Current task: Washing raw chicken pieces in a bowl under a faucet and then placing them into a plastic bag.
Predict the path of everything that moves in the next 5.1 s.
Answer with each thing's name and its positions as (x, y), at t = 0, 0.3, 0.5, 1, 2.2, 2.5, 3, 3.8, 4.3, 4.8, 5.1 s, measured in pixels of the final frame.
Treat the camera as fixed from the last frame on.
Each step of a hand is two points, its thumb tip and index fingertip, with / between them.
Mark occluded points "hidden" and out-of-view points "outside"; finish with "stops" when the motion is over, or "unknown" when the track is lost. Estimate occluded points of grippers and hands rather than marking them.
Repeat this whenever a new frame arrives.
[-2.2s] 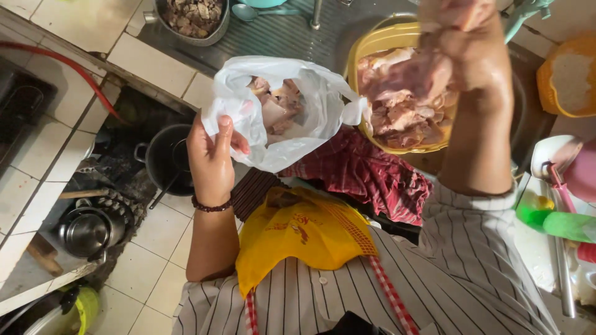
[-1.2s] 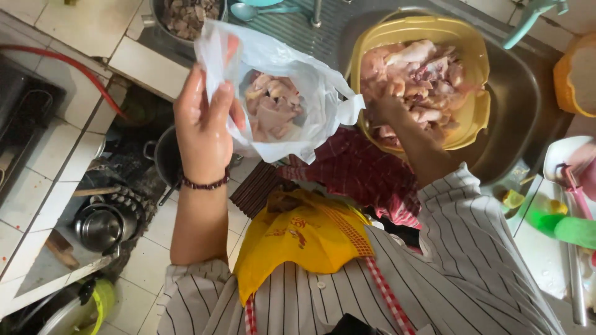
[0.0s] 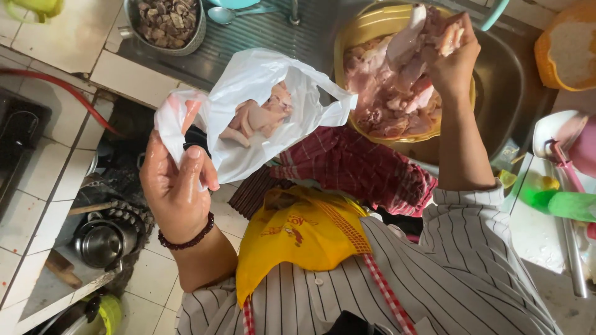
white plastic bag: (261, 114) (260, 113) (259, 114) (248, 127) (249, 119) (249, 120) (249, 125) (267, 115) (273, 117) (257, 112) (263, 115)
handful of raw chicken: (421, 48) (430, 50) (434, 46) (430, 34) (232, 133) hidden hidden hidden hidden hidden hidden
handful of raw chicken: hidden hidden hidden hidden hidden hidden hidden (407, 85) (423, 73) (254, 110) hidden
left hand: (198, 154)/(179, 109) (201, 152)/(176, 105) (203, 153)/(178, 106) (196, 163)/(166, 109) (180, 167)/(139, 105) (175, 168)/(133, 105) (168, 163)/(120, 100) (192, 147)/(150, 97) (213, 147)/(179, 83) (200, 150)/(164, 87) (197, 151)/(161, 90)
right hand: (428, 47)/(440, 30) (446, 48)/(459, 36) (448, 46)/(461, 33) (444, 36)/(460, 23) (338, 112)/(314, 72) (400, 63)/(404, 35) (355, 69)/(367, 50) (405, 72)/(403, 66) (432, 54)/(426, 52) (299, 74)/(310, 68) (406, 111)/(410, 81)

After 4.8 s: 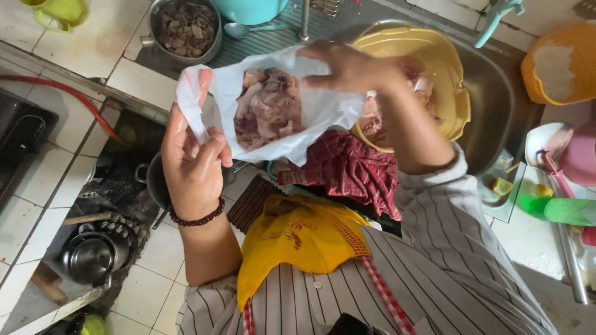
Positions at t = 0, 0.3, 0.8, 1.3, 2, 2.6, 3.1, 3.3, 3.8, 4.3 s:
white plastic bag: (275, 106) (280, 109) (290, 101) (286, 102) (303, 98) (294, 101) (298, 102) (299, 101) (294, 100) (276, 111)
handful of raw chicken: hidden hidden hidden hidden hidden (417, 95) (441, 85) (447, 83) (467, 72) (426, 28)
left hand: (221, 140)/(192, 81) (219, 141)/(189, 83) (218, 131)/(189, 76) (216, 127)/(188, 72) (230, 122)/(204, 64) (219, 127)/(191, 67) (221, 132)/(197, 67) (223, 133)/(199, 66) (224, 129)/(194, 63) (224, 121)/(202, 62)
right hand: (308, 80)/(317, 74) (404, 119)/(407, 91) (376, 107)/(372, 95) (392, 107)/(396, 85) (361, 129)/(364, 114) (423, 96)/(418, 76) (447, 85)/(450, 62) (456, 83)/(458, 66) (473, 70)/(485, 42) (486, 10)/(489, 14)

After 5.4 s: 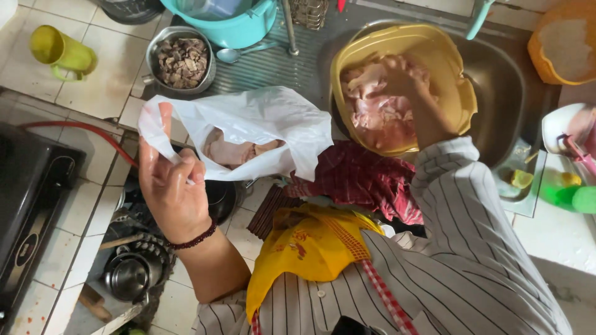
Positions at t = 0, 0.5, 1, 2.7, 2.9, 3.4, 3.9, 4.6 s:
white plastic bag: (250, 134) (245, 134) (248, 125) (246, 120) (255, 118) (255, 114) (257, 112) (254, 118)
left hand: (189, 168)/(150, 111) (197, 158)/(154, 116) (200, 147)/(160, 102) (190, 148)/(145, 104) (197, 146)/(153, 103) (197, 141)/(155, 96) (199, 138)/(164, 94) (196, 145)/(158, 103)
right hand: (367, 101)/(373, 61) (358, 103)/(359, 83) (394, 99)/(392, 93) (398, 69)/(423, 55) (366, 75)/(390, 55) (360, 105)/(351, 95) (363, 124)/(368, 117) (378, 134)/(367, 114)

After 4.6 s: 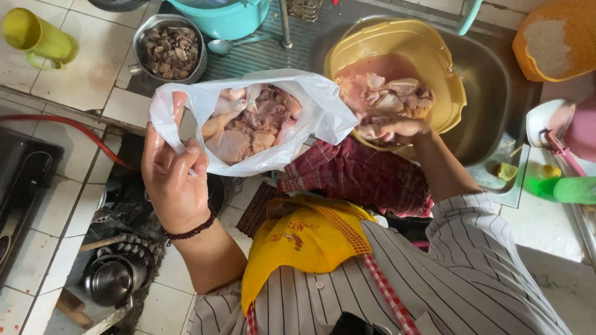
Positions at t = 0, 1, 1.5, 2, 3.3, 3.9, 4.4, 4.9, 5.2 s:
white plastic bag: (255, 121) (247, 131) (242, 127) (241, 126) (257, 124) (262, 123) (262, 120) (261, 120) (247, 109)
handful of raw chicken: (377, 130) (281, 91) (257, 103) hidden hidden hidden hidden hidden hidden
handful of raw chicken: hidden hidden hidden hidden (382, 128) (379, 129) (376, 87) (338, 58) (248, 103)
left hand: (194, 149)/(154, 104) (201, 157)/(170, 117) (201, 152)/(158, 109) (198, 153)/(155, 110) (206, 159)/(172, 111) (210, 155)/(176, 108) (212, 153)/(172, 108) (226, 140)/(203, 92) (197, 147)/(173, 100)
right hand: (371, 137)/(360, 118) (309, 110)/(291, 94) (262, 102)/(261, 96) (255, 102)/(252, 103) (381, 125)/(366, 122) (356, 122)/(349, 110) (370, 90)/(369, 75) (328, 96)/(313, 73) (284, 100)/(252, 76)

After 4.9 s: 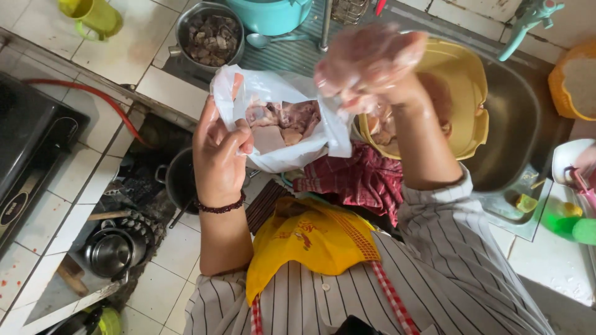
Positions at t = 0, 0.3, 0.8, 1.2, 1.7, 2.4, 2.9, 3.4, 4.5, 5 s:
white plastic bag: (281, 119) (268, 107) (267, 107) (267, 106) (266, 105) (269, 110) (271, 107) (271, 119) stops
yellow plastic basin: (421, 100) (421, 100) (421, 100) (421, 100) (411, 102) (408, 107) (416, 100) stops
handful of raw chicken: (365, 65) (270, 100) hidden hidden hidden hidden hidden hidden hidden hidden
handful of raw chicken: hidden hidden hidden hidden (368, 119) (371, 134) (411, 116) (290, 83) (269, 111) hidden
left hand: (245, 135)/(227, 84) (215, 138)/(197, 88) (202, 152)/(180, 99) (205, 145)/(162, 99) (208, 139)/(163, 98) (208, 147)/(163, 106) (210, 143)/(170, 100) (218, 143)/(205, 93) (222, 140)/(186, 93) (219, 144)/(185, 97)
right hand: (349, 102)/(338, 77) (303, 101)/(275, 73) (374, 91)/(373, 67) (375, 146)/(377, 125) (357, 131)/(360, 128) (372, 167)/(364, 150) (416, 116)/(408, 112) (322, 103)/(325, 94) (367, 140)/(364, 139) (361, 141)/(355, 129)

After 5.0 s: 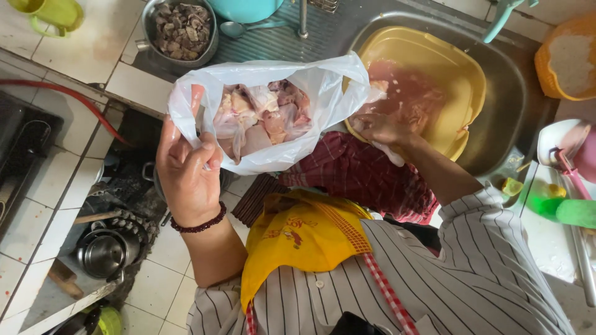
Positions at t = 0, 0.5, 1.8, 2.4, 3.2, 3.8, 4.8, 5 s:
white plastic bag: (268, 114) (268, 113) (269, 107) (275, 106) (250, 98) (278, 102) (289, 110) (302, 112)
handful of raw chicken: (382, 138) (417, 76) (266, 116) hidden hidden hidden hidden hidden
raw chicken piece: (376, 91) (376, 91) (363, 95) (371, 102) hidden hidden hidden hidden
left hand: (210, 145)/(171, 95) (214, 147)/(186, 97) (213, 141)/(174, 90) (221, 135)/(192, 83) (157, 115)/(138, 68) (261, 44)/(259, 41) (305, 87)/(311, 100) (306, 104)/(305, 103)
right hand: (358, 132)/(352, 120) (418, 81)/(407, 62) (351, 89)/(355, 85) (363, 95)/(365, 90) (316, 113)/(300, 67) (307, 54)/(282, 15) (309, 94)/(317, 76) (322, 82)/(323, 78)

